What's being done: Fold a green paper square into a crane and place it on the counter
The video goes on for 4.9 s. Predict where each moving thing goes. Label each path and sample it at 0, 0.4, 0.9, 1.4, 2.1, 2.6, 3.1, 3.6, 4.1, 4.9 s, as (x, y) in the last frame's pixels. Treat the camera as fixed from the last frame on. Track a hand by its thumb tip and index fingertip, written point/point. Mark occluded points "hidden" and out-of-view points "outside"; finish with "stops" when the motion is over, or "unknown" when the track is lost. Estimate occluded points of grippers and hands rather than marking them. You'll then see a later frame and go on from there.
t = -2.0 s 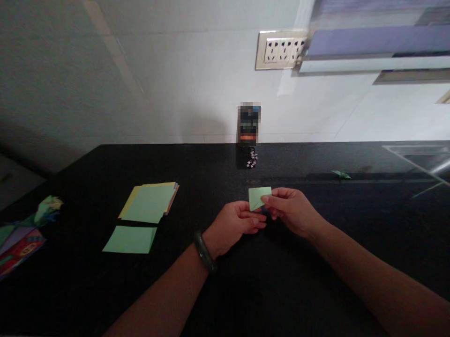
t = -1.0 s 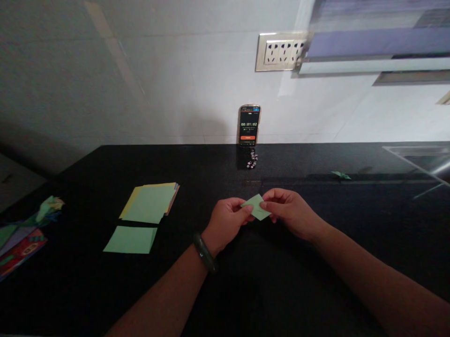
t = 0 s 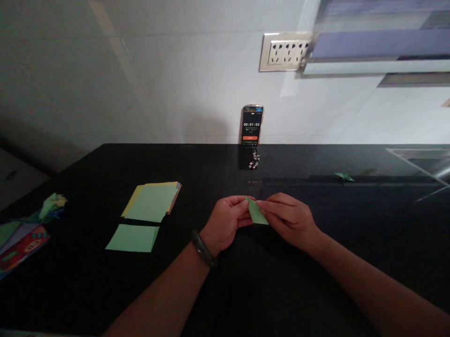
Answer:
left hand: (252, 202)/(256, 201) (251, 204)/(255, 203) (255, 202)/(255, 205) (253, 200)/(253, 203) (253, 200)/(253, 206) (251, 200)/(251, 207) (252, 197)/(254, 204) (263, 208)/(259, 211) (256, 200)/(258, 212) (255, 201)/(253, 208)
right hand: (266, 213)/(253, 205) (267, 218)/(251, 212) (264, 219)/(251, 214) (257, 207)/(259, 215) (256, 213)/(258, 222) (256, 215)/(257, 223) (254, 215)/(258, 222) (254, 214)/(264, 226) (257, 217)/(263, 225) (256, 213)/(256, 221)

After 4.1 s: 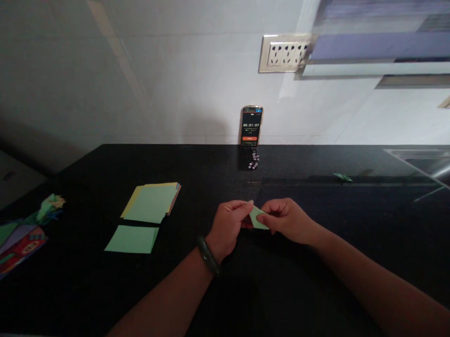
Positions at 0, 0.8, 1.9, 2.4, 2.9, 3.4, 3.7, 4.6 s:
folded green origami paper: (258, 218) (255, 216) (256, 206) (258, 210) (259, 217) stops
left hand: (256, 200)/(258, 212) (255, 201)/(253, 209) (261, 207)/(260, 211) (260, 206)/(253, 203) (259, 210)/(254, 209) (259, 206)/(257, 210) (260, 206)/(257, 208) (259, 206)/(260, 211)
right hand: (257, 218)/(263, 225) (256, 214)/(256, 222) (259, 207)/(259, 207) (260, 208)/(260, 206) (261, 210)/(261, 209) (261, 209)/(258, 205) (258, 208)/(259, 211) (260, 208)/(260, 211)

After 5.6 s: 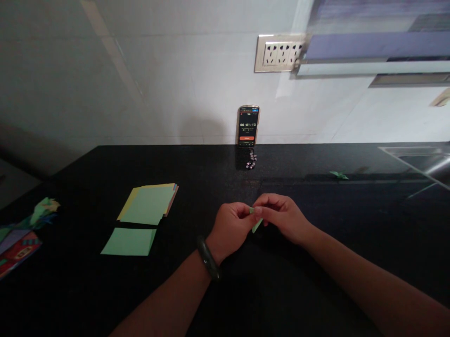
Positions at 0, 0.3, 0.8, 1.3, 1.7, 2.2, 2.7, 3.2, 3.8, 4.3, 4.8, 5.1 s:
folded green origami paper: (256, 221) (257, 225) (252, 214) (254, 215) (251, 205) (255, 206) (256, 206) (255, 207) (256, 211) stops
left hand: (263, 212)/(261, 221) (264, 217)/(261, 225) (260, 209)/(256, 218) (260, 212)/(258, 218) (253, 202)/(255, 208) (248, 194)/(256, 208) (257, 205)/(252, 204) (255, 206)/(251, 203) (256, 206)/(252, 203) (249, 198)/(255, 206) (256, 206)/(255, 207) (257, 207)/(255, 207)
right hand: (255, 210)/(255, 213) (254, 210)/(258, 216) (254, 206)/(254, 206) (255, 208)/(259, 214) (266, 195)/(255, 200) (260, 200)/(260, 203) (257, 203)/(259, 206) (255, 206)/(256, 207) (256, 207)/(255, 203) (264, 206)/(262, 206) (257, 207)/(256, 211) (257, 207)/(257, 211)

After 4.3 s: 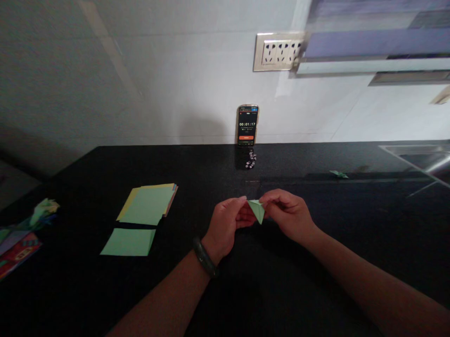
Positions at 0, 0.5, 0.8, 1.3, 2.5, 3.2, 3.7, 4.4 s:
folded green origami paper: (257, 210) (256, 211) (256, 211) (254, 214) (254, 209) (252, 202) (252, 201) (255, 206)
left hand: (248, 197)/(254, 206) (255, 206)/(254, 206) (256, 206)/(254, 206) (254, 204)/(254, 208) (254, 204)/(248, 200) (250, 200)/(250, 206) (251, 200)/(256, 204) (261, 213)/(262, 215)
right hand: (264, 206)/(261, 205) (256, 207)/(256, 210) (257, 206)/(257, 211) (256, 207)/(255, 213) (255, 214)/(259, 215) (251, 213)/(252, 210) (252, 210)/(257, 203) (258, 205)/(256, 204)

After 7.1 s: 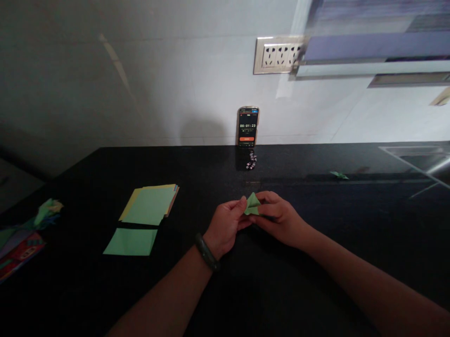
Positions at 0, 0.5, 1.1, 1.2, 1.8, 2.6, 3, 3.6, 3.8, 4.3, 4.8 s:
folded green origami paper: (252, 205) (250, 209) (247, 207) (247, 206) (258, 207) (261, 209) (261, 210) (260, 210) (258, 215) stops
left hand: (250, 197)/(254, 206) (250, 196)/(255, 205) (245, 192)/(249, 199) (244, 192)/(249, 199) (248, 199)/(256, 202) (255, 203)/(257, 205) (256, 203)/(257, 205) (256, 204)/(256, 201) (252, 202)/(255, 201) (256, 206)/(255, 207) (252, 204)/(251, 207)
right hand: (254, 218)/(247, 218) (251, 216)/(246, 217) (245, 228)/(241, 219) (248, 221)/(245, 217) (254, 206)/(257, 210) (254, 210)/(256, 208) (255, 208)/(258, 210) (258, 203)/(255, 207) (256, 208)/(253, 215) (256, 211)/(256, 221) (255, 211)/(254, 220)

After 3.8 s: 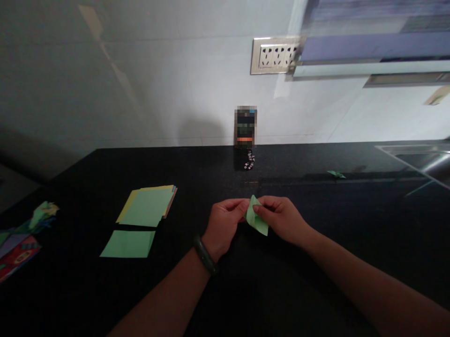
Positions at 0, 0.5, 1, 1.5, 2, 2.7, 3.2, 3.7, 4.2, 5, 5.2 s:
left hand: (250, 202)/(253, 201) (255, 206)/(253, 207) (250, 204)/(250, 207) (249, 202)/(252, 206) (253, 205)/(253, 207) (254, 206)/(253, 208) (252, 204)/(247, 198) (262, 216)/(262, 214) (254, 211)/(263, 209) (259, 208)/(259, 221) (257, 207)/(254, 220)
right hand: (254, 208)/(251, 215) (254, 211)/(254, 221) (253, 211)/(253, 220) (253, 207)/(253, 213) (255, 205)/(255, 214) (255, 204)/(254, 216) (255, 202)/(256, 209) (265, 197)/(264, 202) (266, 195)/(266, 201) (265, 196)/(266, 202) (263, 199)/(264, 204)

